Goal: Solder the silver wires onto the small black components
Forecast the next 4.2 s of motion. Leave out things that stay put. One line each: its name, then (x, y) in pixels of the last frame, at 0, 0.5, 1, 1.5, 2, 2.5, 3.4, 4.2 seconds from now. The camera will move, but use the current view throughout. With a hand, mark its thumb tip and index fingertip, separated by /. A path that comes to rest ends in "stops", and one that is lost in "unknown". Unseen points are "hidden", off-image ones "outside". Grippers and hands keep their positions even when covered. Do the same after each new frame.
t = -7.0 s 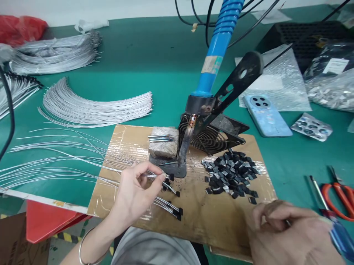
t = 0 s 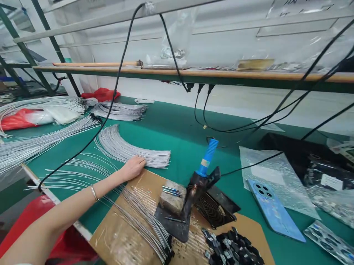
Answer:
small bunch of silver wires: hidden (121, 148) (123, 173) (127, 195) (127, 195) (125, 195) (131, 198) (132, 199)
left hand: (147, 169)/(149, 163) (144, 155)/(142, 159) (142, 200)/(136, 205) (144, 220)/(138, 229) (144, 219)/(138, 228) (165, 255)/(169, 253) (174, 240)/(169, 251) (174, 246)/(169, 258)

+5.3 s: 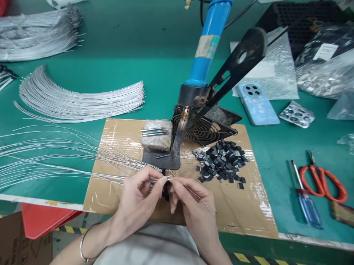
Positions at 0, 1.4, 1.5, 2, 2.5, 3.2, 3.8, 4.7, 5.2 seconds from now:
small black component: hidden hidden hidden hidden hidden hidden (200, 180) (188, 178) (175, 180)
thin solder wire: (201, 199) (204, 200) (204, 200) (206, 200) (203, 201) (201, 202) (228, 203) (216, 193) (207, 199)
left hand: (163, 179)/(163, 186) (165, 183)/(165, 192) (166, 183)/(166, 193) (165, 183)/(165, 192) (165, 182)/(165, 191) (165, 180)/(166, 191) (161, 177)/(163, 177) (163, 177)/(164, 182) (167, 180)/(168, 188)
right hand: (175, 183)/(169, 182) (176, 186)/(173, 189) (176, 186)/(174, 190) (177, 187)/(173, 190) (178, 186)/(173, 188) (177, 185)/(173, 188) (206, 184)/(204, 180) (188, 178)/(188, 180) (176, 175)/(175, 179)

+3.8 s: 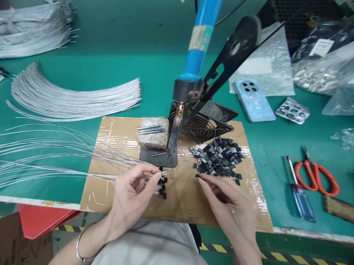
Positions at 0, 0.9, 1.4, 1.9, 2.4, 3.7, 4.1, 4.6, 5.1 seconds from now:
small bunch of silver wires: (94, 174) (95, 171) (97, 168) (97, 167) (98, 166) (100, 155) stops
small black component: (197, 177) (184, 175) (171, 178) (170, 178) (172, 177) (170, 159) stops
thin solder wire: (224, 199) (212, 190) (203, 196) (202, 195) (200, 186) stops
left hand: (158, 175)/(160, 175) (159, 175)/(160, 180) (163, 177)/(165, 186) (163, 178)/(164, 185) (163, 176)/(163, 184) (163, 157)/(165, 161) (163, 157)/(166, 161) (161, 158)/(163, 163) (161, 158)/(163, 164)
right hand: (203, 181)/(201, 177) (185, 176)/(185, 177) (173, 173)/(172, 176) (172, 173)/(171, 176) (189, 174)/(174, 169) (183, 166)/(188, 181) stops

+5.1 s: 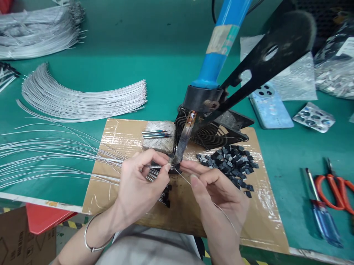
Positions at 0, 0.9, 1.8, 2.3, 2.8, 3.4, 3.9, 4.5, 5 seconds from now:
right hand: (191, 174)/(195, 193) (190, 175)/(194, 194) (189, 176)/(194, 194) (188, 176)/(192, 193) (187, 177)/(192, 193) (186, 177)/(190, 192) (184, 178)/(189, 192) stops

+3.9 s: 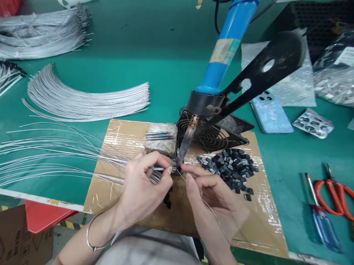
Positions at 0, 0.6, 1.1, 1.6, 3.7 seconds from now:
thin solder wire: (206, 204) (206, 205) (205, 205) (204, 206) (281, 207)
left hand: (167, 169)/(170, 175) (167, 168)/(170, 176) (167, 169)/(170, 176) (166, 170)/(171, 177) (148, 166)/(153, 165)
right hand: (186, 179)/(191, 193) (187, 178)/(190, 193) (184, 180)/(188, 192) (183, 181)/(187, 192) (316, 206)/(259, 187)

